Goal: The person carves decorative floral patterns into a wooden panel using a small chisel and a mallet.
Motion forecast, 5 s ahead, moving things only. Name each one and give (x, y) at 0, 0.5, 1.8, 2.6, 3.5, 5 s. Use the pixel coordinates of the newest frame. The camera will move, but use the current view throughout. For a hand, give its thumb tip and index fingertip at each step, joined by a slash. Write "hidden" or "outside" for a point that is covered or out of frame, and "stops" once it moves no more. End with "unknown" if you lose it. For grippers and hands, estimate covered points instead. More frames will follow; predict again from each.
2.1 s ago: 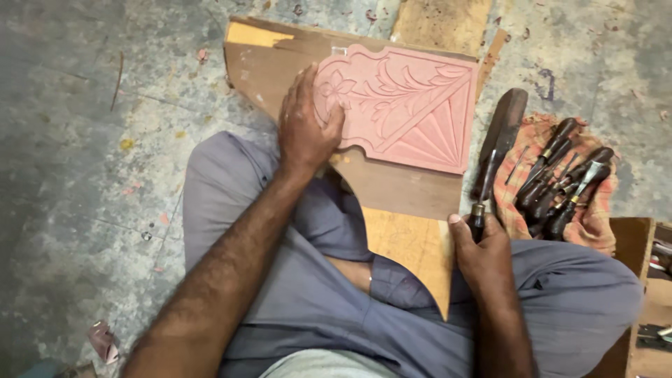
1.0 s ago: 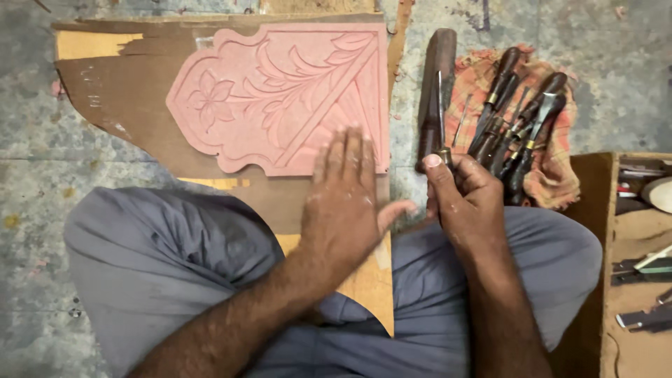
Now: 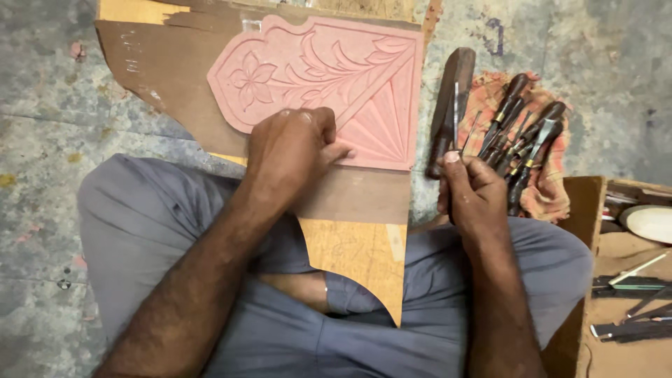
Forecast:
small chisel with dark wooden handle: (454, 150) (438, 152) (425, 211) (420, 221) (420, 214) (423, 210)
left hand: (347, 151)/(327, 139) (417, 207)/(390, 145) (420, 192)/(399, 81) (412, 192)/(398, 80) (414, 182)/(397, 78) (395, 103)/(387, 78)
right hand: (450, 158)/(439, 168) (431, 174)/(440, 160) (419, 228)/(434, 213) (418, 235)/(426, 221) (422, 227)/(428, 214) (423, 225)/(429, 214)

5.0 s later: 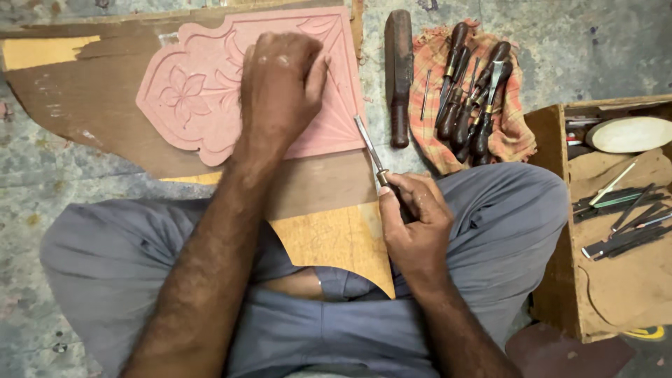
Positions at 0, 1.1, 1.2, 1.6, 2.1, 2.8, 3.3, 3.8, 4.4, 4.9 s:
small chisel with dark wooden handle: (381, 174) (371, 155) (365, 147) (388, 165) (380, 162) (379, 157) (370, 129) (384, 155) (373, 143) (368, 132)
left hand: (328, 72)/(314, 48) (353, 122)/(321, 41) (352, 116)/(321, 39) (337, 83)/(324, 31) (367, 136)/(326, 7) (359, 123)/outside (355, 109)/outside (346, 74)/outside (356, 123)/outside (352, 112)/outside
right hand: (385, 190)/(388, 177) (374, 170)/(376, 155) (370, 159)/(372, 144) (392, 178)/(394, 163) (384, 178)/(386, 163) (379, 171)/(383, 156) (375, 145)/(379, 130) (387, 172)/(392, 155) (374, 158)/(377, 140) (372, 146)/(376, 130)

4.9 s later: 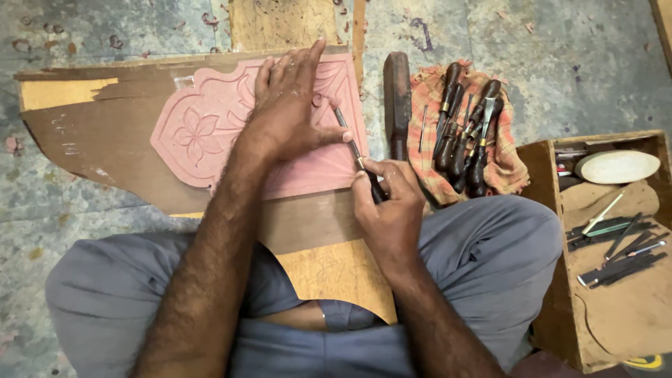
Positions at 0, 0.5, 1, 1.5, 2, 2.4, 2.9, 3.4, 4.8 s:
small chisel with dark wooden handle: (360, 162) (379, 143) (368, 176) (366, 171) (365, 163) (388, 140) (378, 195) (378, 206) (376, 197)
left hand: (345, 142)/(317, 39) (343, 134)/(313, 35) (350, 131)/(316, 41) (350, 147)/(320, 41) (351, 144)/(321, 41) (347, 143)/(322, 35) (346, 134)/(328, 59) (365, 185)/(332, 73) (367, 178)/(335, 74)
right hand: (363, 175)/(367, 160) (388, 159)/(386, 147) (370, 193)/(374, 173) (366, 187)/(371, 170) (366, 181)/(371, 164) (395, 160)/(396, 144) (383, 211)/(385, 196) (382, 222)/(385, 208) (382, 213)/(383, 199)

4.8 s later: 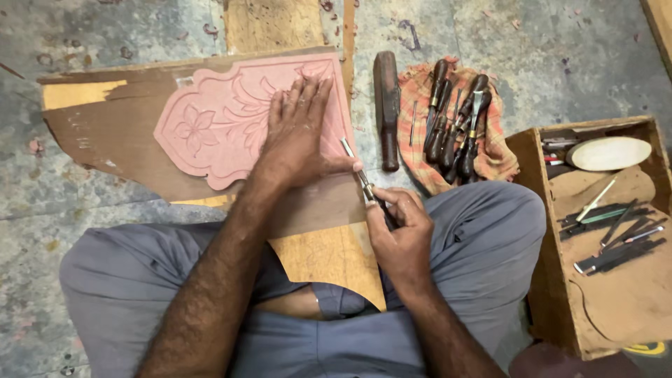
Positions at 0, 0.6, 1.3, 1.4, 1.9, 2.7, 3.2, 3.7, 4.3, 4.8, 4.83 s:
small chisel with dark wooden handle: (369, 191) (366, 191) (372, 198) (370, 197) (367, 189) (359, 182) (370, 166) (364, 189) (365, 178) stops
left hand: (360, 174)/(326, 76) (353, 167)/(325, 76) (351, 149)/(320, 67) (355, 169)/(323, 70) (352, 169)/(326, 73) (348, 163)/(323, 76) (343, 156)/(313, 60) (350, 159)/(313, 55) (353, 151)/(310, 50) stops
right hand: (374, 207)/(375, 193) (370, 203)/(373, 188) (375, 212)/(379, 198) (372, 210)/(376, 195) (368, 203)/(372, 188) (363, 196)/(367, 182) (373, 184)/(376, 166) (370, 204)/(370, 187) (372, 194)/(372, 180) stops

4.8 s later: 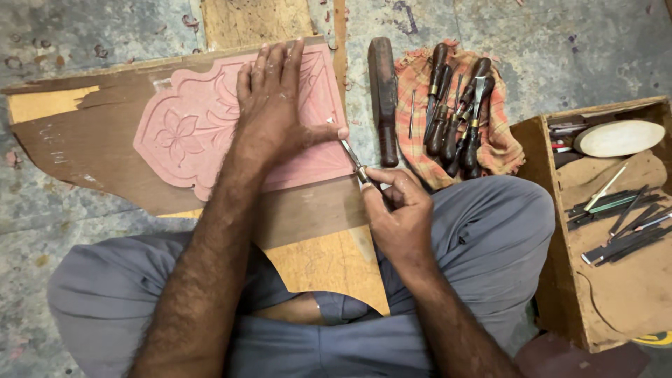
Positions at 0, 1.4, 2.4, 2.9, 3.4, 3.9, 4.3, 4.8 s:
small chisel with dark wooden handle: (361, 174) (356, 169) (357, 175) (350, 159) (357, 163) (349, 162) (345, 157) (359, 128)
left hand: (344, 142)/(295, 38) (341, 139)/(295, 41) (341, 150)/(296, 42) (335, 133)/(298, 39) (309, 85)/(283, 13) (335, 140)/(292, 29) (334, 135)/(291, 31) (337, 144)/(293, 32)
right hand: (370, 187)/(369, 173) (360, 183)/(362, 166) (359, 190)/(363, 174) (353, 176)/(356, 159) (361, 179)/(363, 163) (352, 177)/(354, 162) (349, 172)/(352, 156) (368, 136)/(365, 118)

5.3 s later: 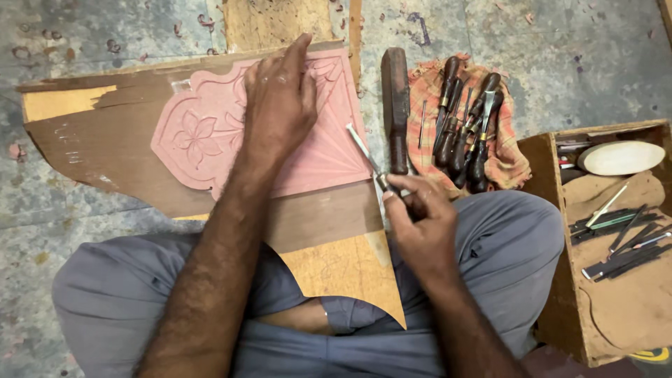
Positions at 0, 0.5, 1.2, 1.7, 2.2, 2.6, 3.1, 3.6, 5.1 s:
small chisel with dark wooden handle: (381, 178) (376, 182) (376, 191) (381, 191) (378, 178) (385, 196) (372, 174) (392, 165) (372, 155)
left hand: (319, 85)/(304, 33) (358, 160)/(315, 42) (350, 159)/(306, 47) (358, 161)/(314, 44) (353, 145)/(310, 45) (357, 159)/(318, 44) (351, 141)/(312, 42) (352, 139)/(307, 42) (363, 131)/(319, 38)
right hand: (389, 196)/(389, 180) (383, 200)/(384, 183) (382, 202)/(382, 187) (389, 206)/(389, 190) (384, 188)/(383, 173) (388, 209)/(389, 193) (380, 189)/(380, 173) (398, 183)/(399, 167) (379, 171)/(378, 158)

